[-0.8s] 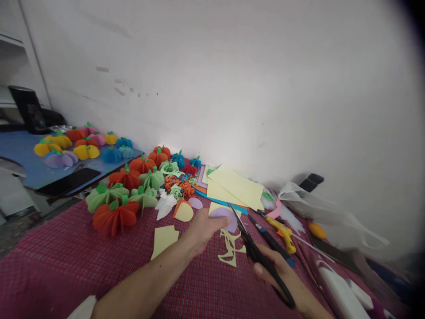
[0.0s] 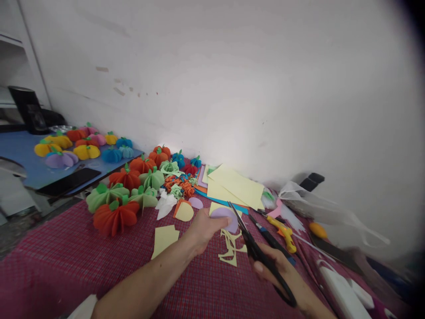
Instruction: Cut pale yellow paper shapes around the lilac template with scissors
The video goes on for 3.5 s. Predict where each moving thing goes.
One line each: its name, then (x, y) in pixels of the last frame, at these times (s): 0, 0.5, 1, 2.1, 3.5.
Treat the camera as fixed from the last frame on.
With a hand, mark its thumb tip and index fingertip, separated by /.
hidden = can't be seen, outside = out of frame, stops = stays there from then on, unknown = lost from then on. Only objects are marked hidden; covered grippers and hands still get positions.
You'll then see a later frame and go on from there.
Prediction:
black-handled scissors: (259, 255) (260, 256) (270, 259) (254, 252) (261, 254)
left hand: (230, 220)/(232, 220) (231, 223)/(233, 222) (232, 230)/(235, 228) (233, 225)/(234, 225) (233, 229)/(235, 226)

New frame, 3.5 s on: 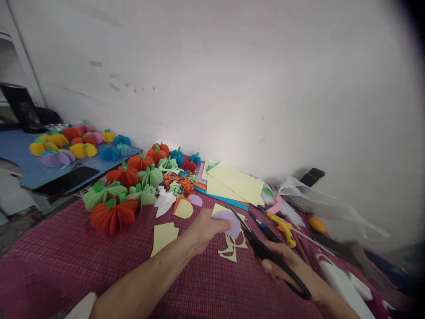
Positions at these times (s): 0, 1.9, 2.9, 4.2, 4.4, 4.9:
black-handled scissors: (261, 250) (283, 260) (257, 230) (256, 214) (255, 214) (248, 216)
lilac paper template: (228, 222) (233, 241) (230, 235) (237, 224) (234, 222) (229, 223)
pale yellow paper cut to a rounded shape: (220, 209) (227, 224) (226, 220) (239, 211) (238, 209) (232, 210)
left hand: (233, 226)/(235, 223) (234, 246)/(237, 245) (234, 241)/(240, 236) (241, 225)/(239, 216) (238, 219)/(236, 213) (235, 217)/(235, 215)
right hand: (263, 264)/(258, 264) (290, 280)/(264, 252) (248, 243)/(250, 222) (244, 223)/(248, 209) (242, 221)/(248, 208) (235, 221)/(242, 207)

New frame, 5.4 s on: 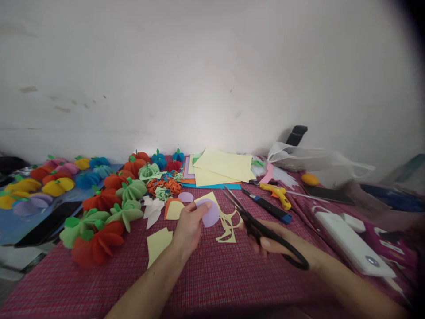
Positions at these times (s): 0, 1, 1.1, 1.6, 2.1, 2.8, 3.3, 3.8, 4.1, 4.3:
black-handled scissors: (259, 229) (260, 244) (257, 241) (245, 234) (242, 233) (246, 234) (252, 234) stops
lilac paper template: (209, 212) (212, 215) (212, 217) (214, 218) (213, 217) (214, 220) (217, 222) (220, 226) stops
pale yellow paper cut to a rounded shape: (209, 198) (213, 200) (214, 201) (211, 203) (210, 202) (211, 204) (212, 206) (215, 211) stops
left hand: (212, 204)/(211, 202) (216, 206)/(215, 205) (217, 207)/(216, 206) (219, 210)/(219, 208) (218, 209)/(218, 207) (219, 210)/(218, 209) (222, 214)/(221, 211) (225, 218)/(226, 217) stops
right hand: (260, 240)/(244, 230) (262, 258)/(249, 253) (258, 253)/(246, 250) (243, 245)/(232, 241) (240, 244)/(230, 240) (243, 243)/(237, 242) (251, 247)/(247, 246) (251, 247)/(246, 246) (252, 247)/(247, 244) (254, 247)/(253, 247)

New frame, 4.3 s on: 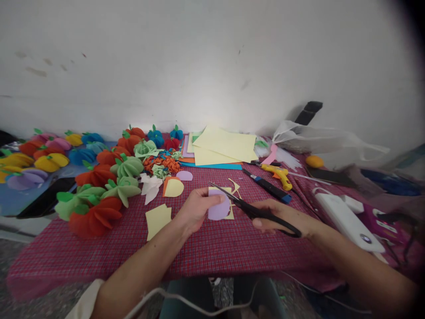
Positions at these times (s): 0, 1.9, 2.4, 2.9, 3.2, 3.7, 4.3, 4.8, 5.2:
black-handled scissors: (252, 211) hidden (265, 182) (246, 184) (227, 190) (227, 185) (237, 184) (272, 202) (266, 206)
lilac paper template: (219, 205) (222, 213) (221, 211) (219, 204) (215, 201) (215, 197) (216, 197) (221, 207) (223, 210)
pale yellow paper cut to a rounded shape: (216, 190) (222, 197) (223, 196) (224, 195) hidden hidden hidden (228, 194) (226, 191)
left hand: (226, 198)/(226, 197) (232, 208)/(233, 204) (231, 205)/(228, 205) (227, 199)/(226, 198) (222, 194)/(222, 193) (218, 188)/(219, 187) (217, 186)/(217, 186) (226, 197)/(226, 200) (228, 201)/(229, 199)

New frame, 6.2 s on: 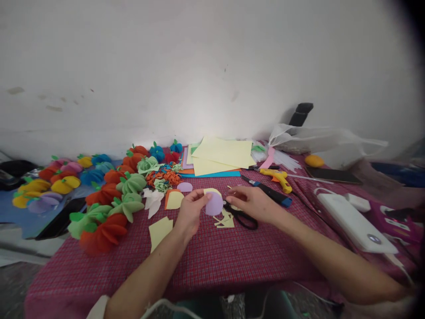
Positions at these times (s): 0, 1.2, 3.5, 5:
lilac paper template: (213, 203) (222, 227) stops
pale yellow paper cut to a rounded shape: (212, 191) (215, 201) (175, 200) (175, 200)
pale yellow paper rectangle: (160, 232) (160, 232) hidden (206, 217)
left hand: (211, 195)/(209, 193) (215, 198)/(215, 198) (181, 231)/(186, 220) (198, 219)/(198, 217)
right hand: (228, 201)/(226, 198) (224, 205)/(222, 204) (178, 212)/(178, 211) (214, 207)/(215, 213)

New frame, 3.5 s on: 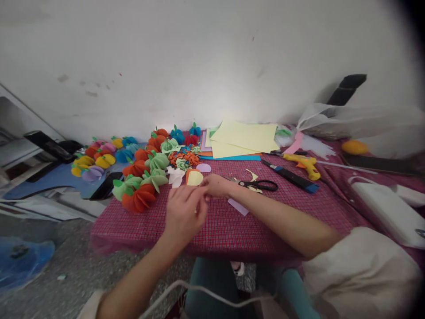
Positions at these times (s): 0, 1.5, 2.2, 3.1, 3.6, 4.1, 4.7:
pale yellow paper rectangle: hidden (229, 191) (242, 182) (244, 178) (243, 177) (245, 179) (250, 189)
left hand: (203, 200)/(208, 191) (219, 192)/(218, 191) (232, 175)/(236, 178) (231, 174)/(235, 181) (232, 174)/(235, 178) (233, 175)/(235, 180) (243, 183)/(244, 188)
right hand: (198, 188)/(198, 187) (235, 182)/(235, 188) (243, 177)/(249, 183) (246, 173)/(252, 180) (247, 174)/(252, 180) (247, 172)/(250, 180) (243, 176)/(245, 182)

